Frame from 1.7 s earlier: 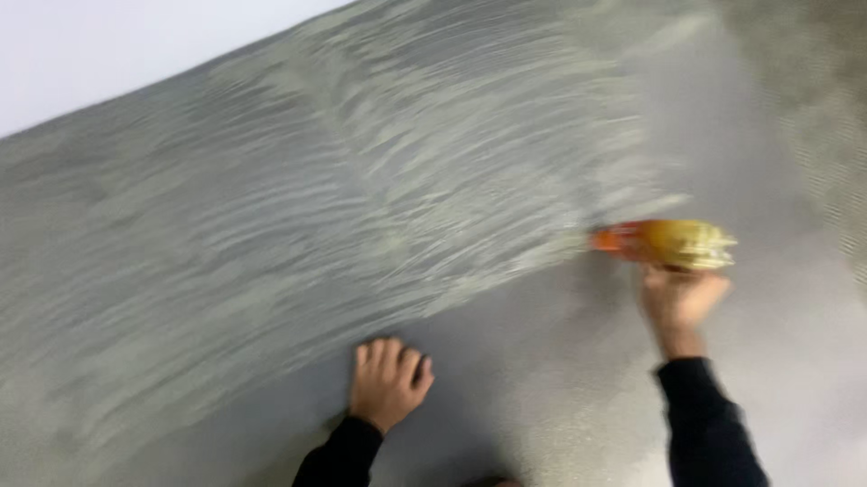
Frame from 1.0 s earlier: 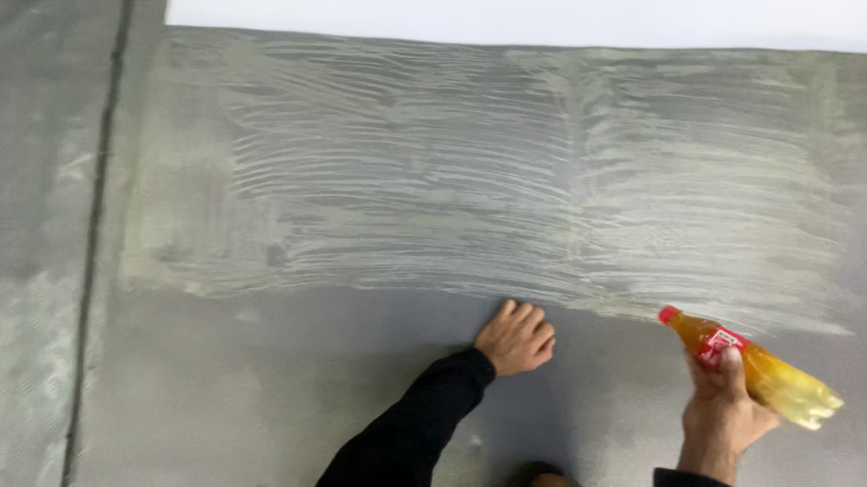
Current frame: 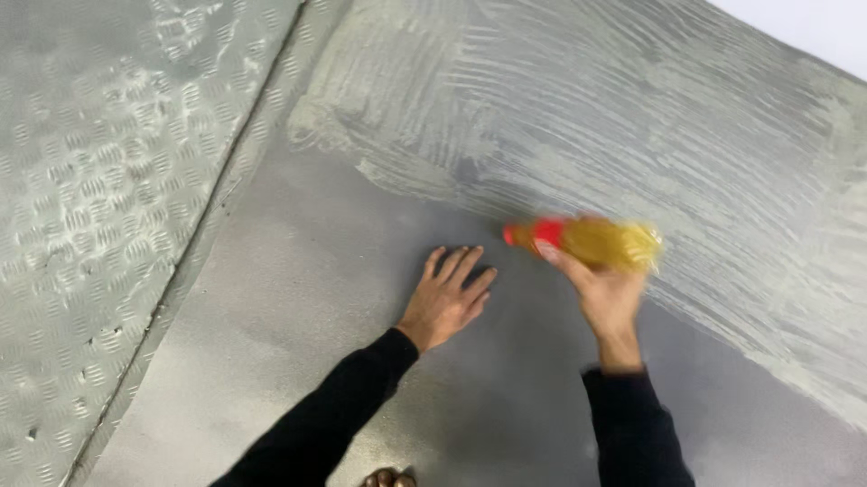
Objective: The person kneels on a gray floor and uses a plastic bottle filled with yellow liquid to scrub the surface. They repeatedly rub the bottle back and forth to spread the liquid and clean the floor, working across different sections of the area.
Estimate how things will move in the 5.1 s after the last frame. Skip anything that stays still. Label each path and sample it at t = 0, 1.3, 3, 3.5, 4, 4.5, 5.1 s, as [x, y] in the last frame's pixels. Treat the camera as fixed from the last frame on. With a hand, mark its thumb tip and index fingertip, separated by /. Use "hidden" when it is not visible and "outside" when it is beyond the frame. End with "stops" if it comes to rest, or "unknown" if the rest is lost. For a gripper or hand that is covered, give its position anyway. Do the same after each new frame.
plastic bottle of yellow liquid with red cap: [585, 242] [791, 351] [803, 407] [418, 273] [681, 377] [784, 419] [462, 273]
left hand: [485, 297]/[490, 270] [464, 279]/[464, 269] [447, 328]/[449, 307] [434, 332]/[425, 320] [434, 339]/[432, 319] [433, 336]/[423, 321] [433, 338]/[418, 325]
right hand: [554, 254]/[583, 223] [855, 359]/[808, 327] [756, 387]/[776, 385] [445, 295]/[443, 281] [652, 370]/[652, 362] [736, 396]/[787, 403] [474, 292]/[485, 263]

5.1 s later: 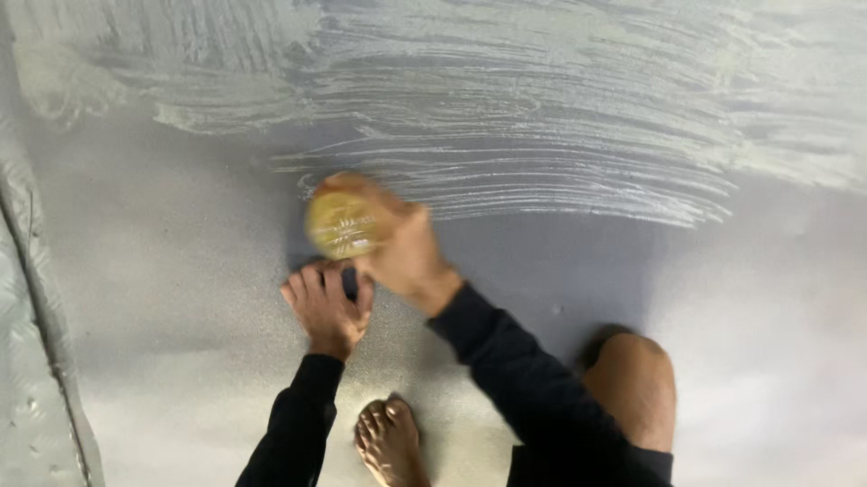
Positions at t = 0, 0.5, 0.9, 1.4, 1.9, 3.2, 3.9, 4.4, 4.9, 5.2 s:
plastic bottle of yellow liquid with red cap: [344, 215] [516, 172] [532, 153] [546, 167] [499, 177] [478, 205] [386, 203] [425, 191] [118, 164] [410, 217]
left hand: [366, 278]/[345, 271] [366, 282]/[350, 268] [373, 282]/[354, 265] [370, 268]/[352, 254] [364, 257]/[345, 244] unknown
right hand: [367, 231]/[367, 191] [478, 186]/[501, 149] [480, 167]/[509, 132] [510, 197]/[553, 142] [450, 195]/[482, 151] [433, 226]/[454, 184] [357, 230]/[380, 183] [470, 161]/[408, 165] [131, 208]/[144, 189] [378, 240]/[376, 198]

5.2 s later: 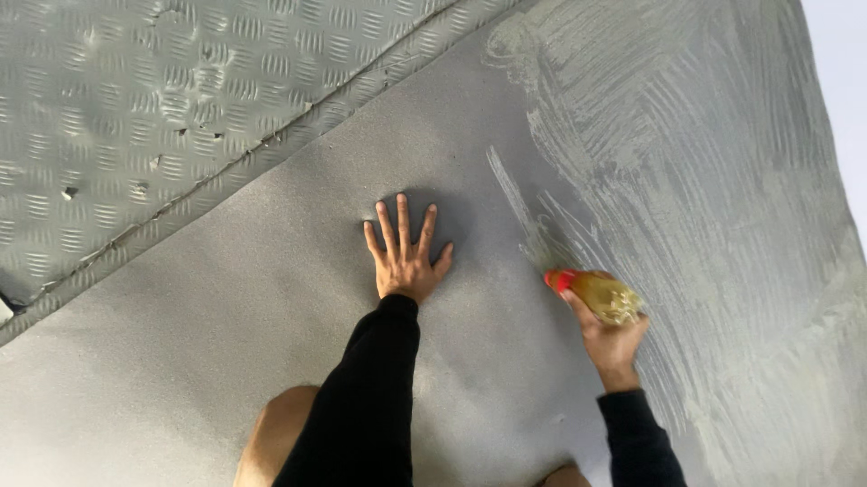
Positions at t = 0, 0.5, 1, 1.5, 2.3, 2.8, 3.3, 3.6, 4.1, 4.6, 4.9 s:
plastic bottle of yellow liquid with red cap: [596, 294] [492, 113] [529, 147] [540, 15] [543, 135] [510, 57] [574, 138] [573, 138] [523, 26] [541, 183] [475, 125]
right hand: [561, 285]/[581, 266] [469, 135]/[483, 125] [520, 142]/[526, 131] [480, 46]/[486, 46] [523, 147]/[531, 128] [489, 93]/[499, 83] [551, 142]/[564, 133] [544, 145]/[550, 135] [491, 47]/[501, 41] [510, 185]/[525, 164] [456, 149]/[466, 137]

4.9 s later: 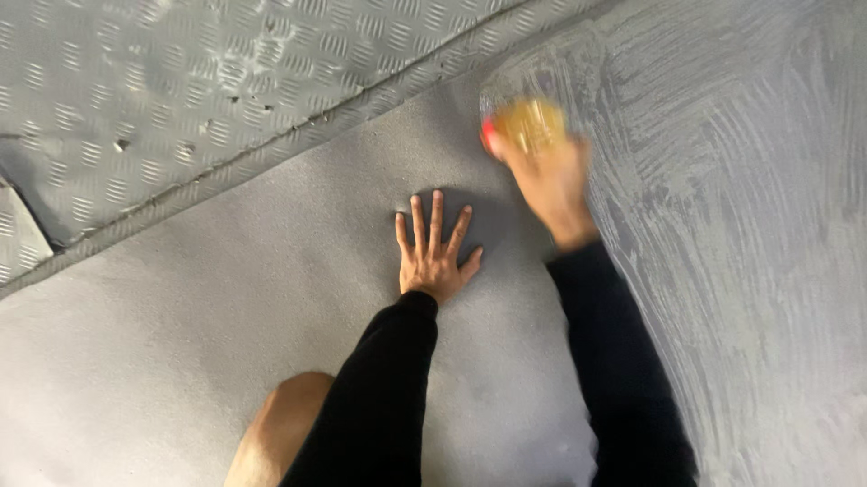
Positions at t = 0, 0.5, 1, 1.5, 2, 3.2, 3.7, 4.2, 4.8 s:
plastic bottle of yellow liquid with red cap: [524, 129] [557, 170] [602, 308] [531, 182] [521, 108] [653, 400] [648, 426] [605, 291] [585, 357]
left hand: [481, 251]/[470, 208] [481, 251]/[470, 208] [482, 249]/[472, 206] [482, 255]/[471, 211] [483, 252]/[471, 210] [477, 248]/[468, 205] [471, 238]/[461, 197] [468, 237]/[456, 196] [464, 233]/[453, 191]
right hand: [500, 151]/[512, 140] [526, 177]/[532, 164] [644, 293]/[608, 274] [507, 187]/[516, 170] [496, 124]/[502, 115] [640, 387]/[653, 379] [631, 410]/[642, 405] [613, 332]/[612, 309] [621, 376]/[603, 353]

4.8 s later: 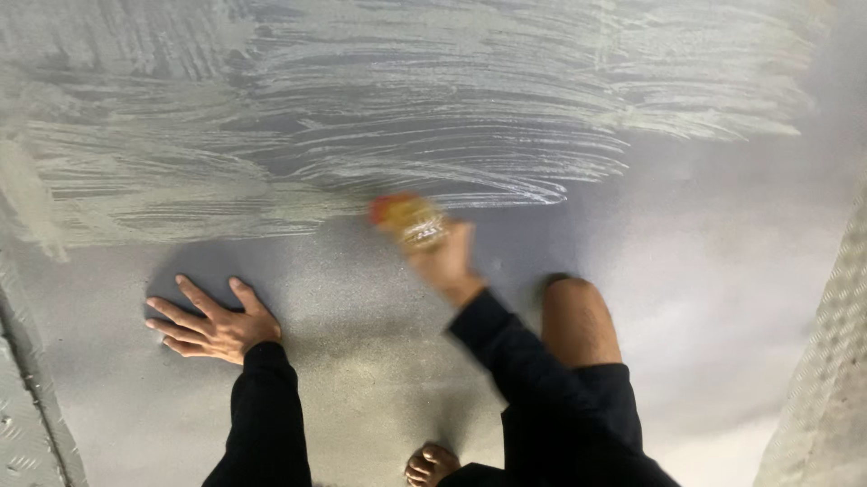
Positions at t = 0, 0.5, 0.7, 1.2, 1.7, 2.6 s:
plastic bottle of yellow liquid with red cap: [409, 221] [353, 210] [456, 171] [304, 150] [510, 133] [311, 180]
right hand: [441, 199]/[424, 194] [415, 207]/[410, 180] [487, 176]/[479, 152] [322, 178]/[319, 135] [549, 131]/[526, 105] [376, 118]/[302, 144]

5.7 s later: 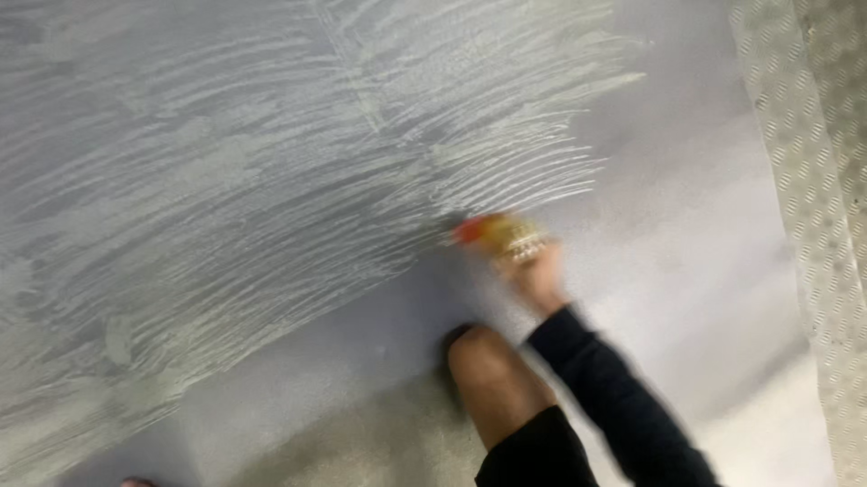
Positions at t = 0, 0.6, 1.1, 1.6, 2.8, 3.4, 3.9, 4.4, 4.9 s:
plastic bottle of yellow liquid with red cap: [501, 237] [464, 224] [352, 269] outside [706, 186] [687, 186] [679, 200] [681, 194] [687, 202]
right hand: [530, 240]/[539, 226] [480, 227]/[470, 223] [340, 280]/[349, 254] outside [727, 196]/[699, 174] [725, 203]/[687, 174] [717, 203]/[670, 183] [722, 202]/[674, 179] [719, 198]/[678, 179]

